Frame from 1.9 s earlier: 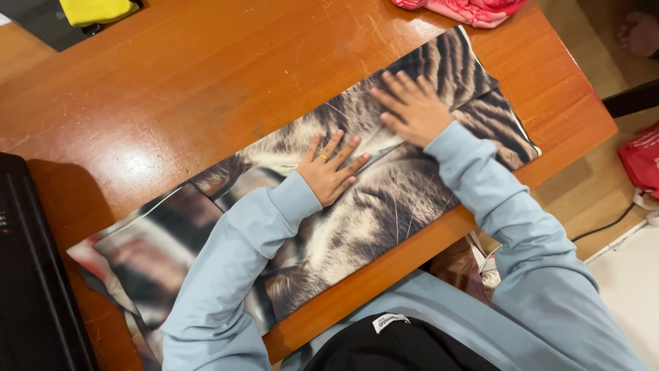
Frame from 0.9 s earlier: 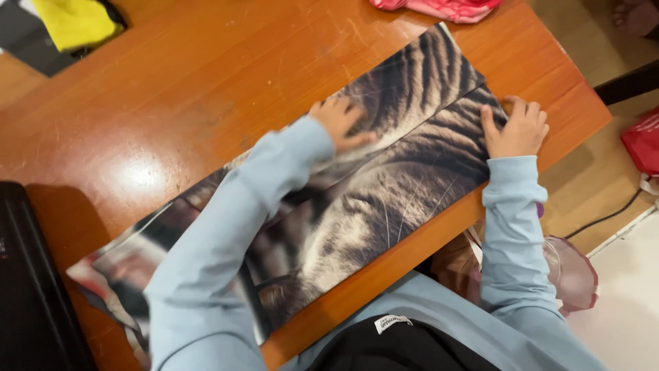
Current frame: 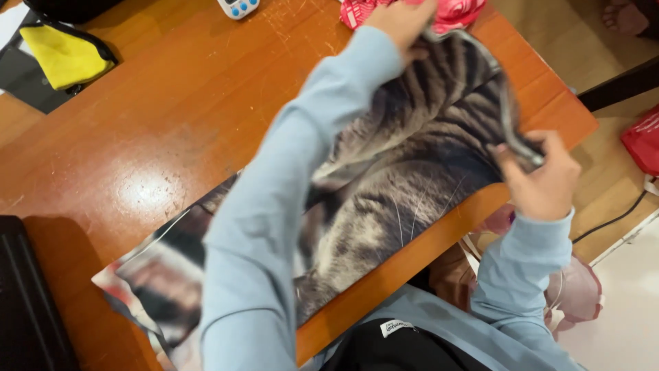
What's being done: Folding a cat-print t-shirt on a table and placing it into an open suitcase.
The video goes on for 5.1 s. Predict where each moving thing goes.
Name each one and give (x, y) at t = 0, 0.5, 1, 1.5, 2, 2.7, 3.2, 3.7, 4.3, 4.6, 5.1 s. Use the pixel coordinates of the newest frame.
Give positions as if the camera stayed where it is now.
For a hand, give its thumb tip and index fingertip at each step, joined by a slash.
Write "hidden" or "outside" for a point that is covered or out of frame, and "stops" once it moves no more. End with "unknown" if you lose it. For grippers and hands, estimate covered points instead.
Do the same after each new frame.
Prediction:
cat-print t-shirt: (324, 206) (286, 228) (280, 229) (271, 245) (279, 240) (286, 229) (285, 229) (278, 229) (279, 230) (277, 228) (276, 225)
left hand: (424, 53)/(434, 4) (301, 120)/(312, 112) (303, 112)/(294, 108) (355, 143)/(358, 114) (369, 165)/(366, 123) (341, 122)/(333, 93) (332, 117)/(331, 93) (292, 136)/(278, 123) (290, 137)/(305, 106) (287, 125)/(282, 113) (293, 107)/(284, 100)
right hand: (509, 146)/(527, 143) (381, 237)/(380, 226) (384, 243)/(381, 225) (363, 210)/(366, 176) (362, 211)/(377, 170) (364, 189)/(367, 152) (371, 212)/(372, 177) (375, 264)/(374, 211) (426, 182)/(439, 171) (406, 228)/(406, 201) (388, 235)/(377, 225)

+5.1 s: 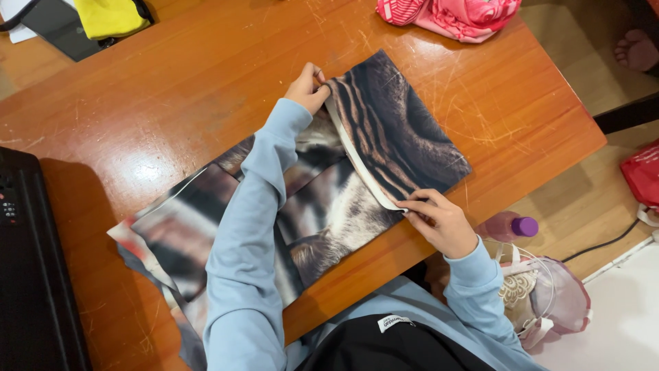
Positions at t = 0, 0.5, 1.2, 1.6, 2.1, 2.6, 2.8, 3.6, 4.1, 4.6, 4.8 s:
cat-print t-shirt: (299, 196) (305, 195) (336, 183) (331, 193) (331, 191) (325, 188) (323, 189) (321, 192) (330, 184) (330, 187) (338, 182)
left hand: (329, 86)/(321, 79) (360, 91)/(358, 72) (433, 111)/(420, 69) (434, 147)/(431, 103) (487, 102)/(485, 76) (466, 106)/(484, 79) (472, 75)/(468, 59) (462, 137)/(464, 91) (436, 134)/(446, 107) (429, 173)/(435, 138) (393, 198)/(397, 159)
right hand: (409, 216)/(399, 205) (421, 206)/(415, 192) (476, 140)/(501, 109) (463, 178)/(470, 154) (473, 142)/(489, 115) (478, 131)/(493, 106) (480, 133)/(494, 108) (525, 90)/(529, 82) (531, 71)/(537, 59) (429, 103)/(440, 69) (437, 98)/(446, 66)

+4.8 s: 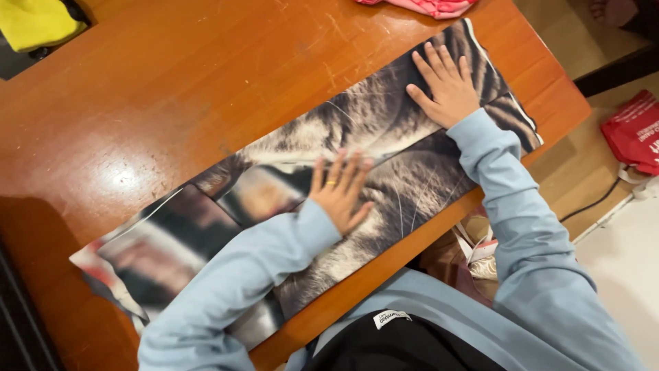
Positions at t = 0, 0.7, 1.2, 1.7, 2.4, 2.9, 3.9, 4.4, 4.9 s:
cat-print t-shirt: (314, 191) (311, 204) (316, 202) (316, 200) (300, 200) (310, 217) (277, 228) (284, 223) (287, 221)
left hand: (374, 204)/(374, 163) (273, 234)/(266, 209) (270, 249)/(251, 206) (358, 254)/(367, 203) (481, 64)/(514, 53) (413, 85)/(438, 71) (329, 84)/(326, 70) (337, 104)/(324, 90) (400, 107)/(412, 84)
right hand: (410, 90)/(417, 53) (418, 78)/(423, 44) (425, 81)/(435, 45) (475, 102)/(504, 72) (492, 95)/(516, 97) (479, 171)/(482, 146) (398, 224)/(380, 197) (399, 171)/(414, 133) (368, 242)/(371, 199)

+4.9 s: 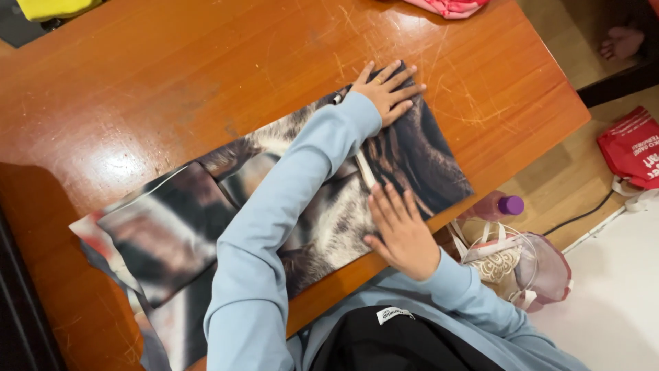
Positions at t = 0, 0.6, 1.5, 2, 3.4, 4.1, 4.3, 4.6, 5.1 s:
cat-print t-shirt: (288, 211) (304, 185) (317, 167) (311, 171) (297, 180) (290, 185) (290, 185) (289, 181) (294, 196)
left hand: (409, 109)/(423, 87) (447, 42)/(450, 39) (463, 86)/(462, 37) (473, 120)/(477, 75) (307, 91)/(307, 71) (273, 119)/(285, 111) (276, 112)/(283, 111) (270, 100)/(271, 93) (362, 95)/(366, 84)
right hand: (367, 238)/(373, 196) (465, 155)/(481, 151) (460, 141)/(483, 109) (469, 117)/(490, 89) (338, 231)/(340, 184) (323, 250)/(308, 217) (330, 247)/(316, 210) (355, 219)/(357, 175) (354, 193)/(359, 146)

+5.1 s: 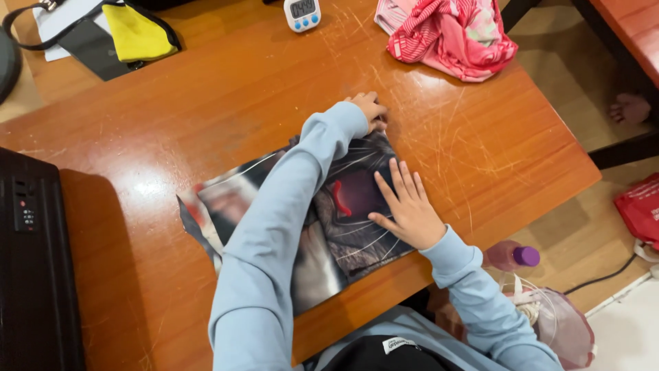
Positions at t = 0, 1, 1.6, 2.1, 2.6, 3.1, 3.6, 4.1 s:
cat-print t-shirt: (314, 214) (314, 206) (310, 205) (329, 199) (332, 199) (335, 198) (336, 193) (370, 170)
left hand: (383, 130)/(387, 121) (381, 156)/(384, 126) (394, 250)/(395, 208) (396, 216)/(408, 216) (342, 152)/(343, 125) (419, 155)/(423, 127) (407, 122)/(423, 109) (405, 71)/(418, 59)
right hand: (371, 215)/(378, 173) (351, 255)/(343, 221) (418, 191)/(435, 165) (428, 193)/(437, 169) (381, 266)/(377, 227) (407, 198)/(422, 160) (431, 196)/(459, 176) (479, 152)/(500, 142)

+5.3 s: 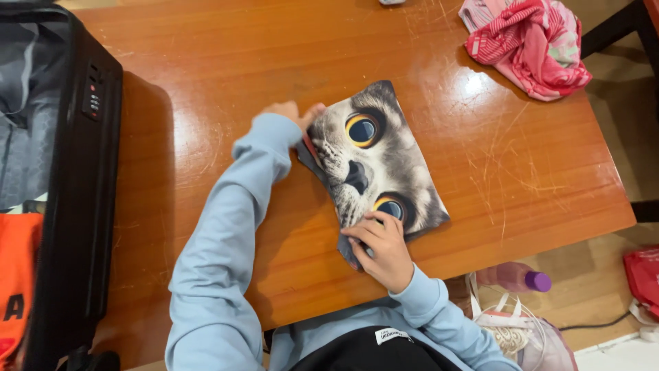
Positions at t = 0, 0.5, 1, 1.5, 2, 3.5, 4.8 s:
cat-print t-shirt: (373, 167) (375, 173) (387, 155) (405, 159) (385, 186) (379, 176) (361, 191)
left hand: (322, 113)/(294, 130) (298, 128)/(293, 106) (307, 178)/(316, 157) (331, 172)/(337, 156) (329, 112)/(319, 109) (377, 183)/(381, 149) (464, 327)/(509, 319)
right hand: (353, 241)/(346, 232) (339, 270)/(333, 245) (423, 219)/(414, 198) (470, 177)/(471, 162) (469, 140)/(479, 115) (390, 174)/(393, 137) (369, 202)/(364, 166)

